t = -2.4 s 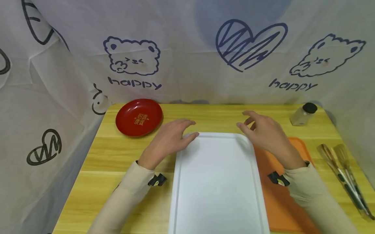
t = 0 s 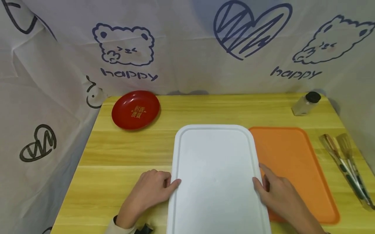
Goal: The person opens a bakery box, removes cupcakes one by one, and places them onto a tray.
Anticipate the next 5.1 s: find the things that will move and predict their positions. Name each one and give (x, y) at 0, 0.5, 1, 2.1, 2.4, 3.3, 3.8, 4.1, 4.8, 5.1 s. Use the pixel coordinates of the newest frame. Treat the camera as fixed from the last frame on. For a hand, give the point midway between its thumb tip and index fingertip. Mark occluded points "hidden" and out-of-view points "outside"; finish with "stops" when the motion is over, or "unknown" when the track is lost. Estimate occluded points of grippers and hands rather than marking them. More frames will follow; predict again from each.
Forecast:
white plastic box lid: (217, 179) (212, 177) (197, 174) (153, 179) (143, 181) (123, 184) (120, 187) (117, 190) stops
left hand: (173, 182) (167, 182) (152, 180) (115, 180) (106, 181) (91, 185) (88, 196) (84, 194) (83, 188) (83, 187)
right hand: (250, 168) (246, 167) (231, 160) (189, 161) (183, 171) (163, 178) (154, 181) (149, 180) (149, 177) (148, 172)

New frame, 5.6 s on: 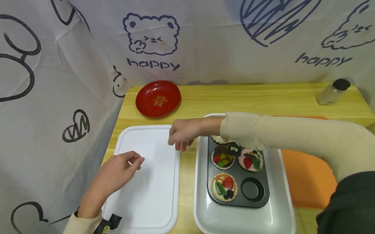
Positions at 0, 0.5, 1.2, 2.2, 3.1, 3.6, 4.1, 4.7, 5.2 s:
cream cupcake with strawberry, leaf and dark berries: (224, 187) (224, 187) (224, 187) (224, 189) (224, 189) (230, 185) (256, 151) (299, 122) (326, 117)
left hand: (145, 159) (180, 159) (197, 155) (200, 155) stops
right hand: (169, 143) (196, 151) (216, 187) (220, 185) (221, 186) (227, 181) (251, 150) (293, 122) (315, 118)

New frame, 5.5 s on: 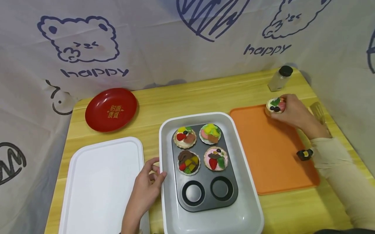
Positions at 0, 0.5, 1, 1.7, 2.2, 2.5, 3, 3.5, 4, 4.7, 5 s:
right hand: (269, 108) (268, 108) (268, 106) (254, 102) (215, 124) (206, 137) (205, 151) (207, 156) (211, 157) stops

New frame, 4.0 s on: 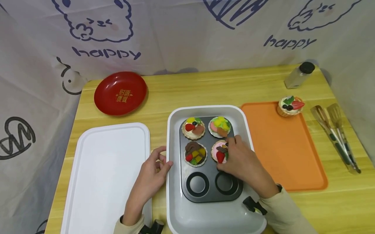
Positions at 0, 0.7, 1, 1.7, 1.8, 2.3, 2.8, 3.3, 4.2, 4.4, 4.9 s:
pink frosted cupcake with strawberry: (222, 151) (223, 151) (223, 150) (247, 125) (254, 116) (263, 100) (258, 105) (254, 109) stops
right hand: (220, 151) (221, 151) (221, 149) (241, 124) (246, 117) (254, 105) (251, 108) (250, 109) (251, 108) (253, 107) (235, 115)

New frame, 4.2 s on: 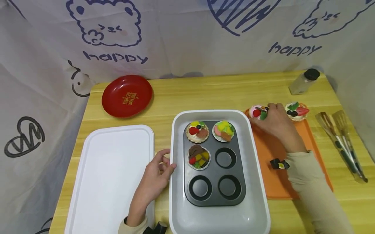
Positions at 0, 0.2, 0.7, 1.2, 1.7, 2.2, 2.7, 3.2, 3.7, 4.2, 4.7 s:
chocolate cupcake with mixed fruit: (199, 157) (199, 157) (199, 157) (199, 157) (199, 157) (198, 157) (198, 156) (197, 156) (199, 152) (208, 146) (244, 131)
right hand: (255, 113) (257, 112) (239, 120) (210, 137) (198, 154) (197, 157) (195, 155) (194, 154) (196, 152) (206, 147) (237, 133)

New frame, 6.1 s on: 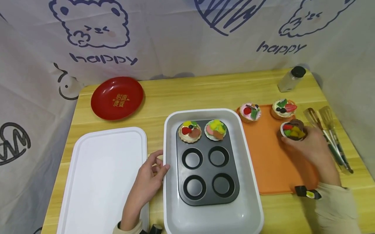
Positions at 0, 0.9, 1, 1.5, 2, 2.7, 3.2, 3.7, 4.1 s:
right hand: (283, 136) (285, 139) (285, 139) (287, 136) (295, 125) (259, 112) (231, 112) (213, 120) (212, 124)

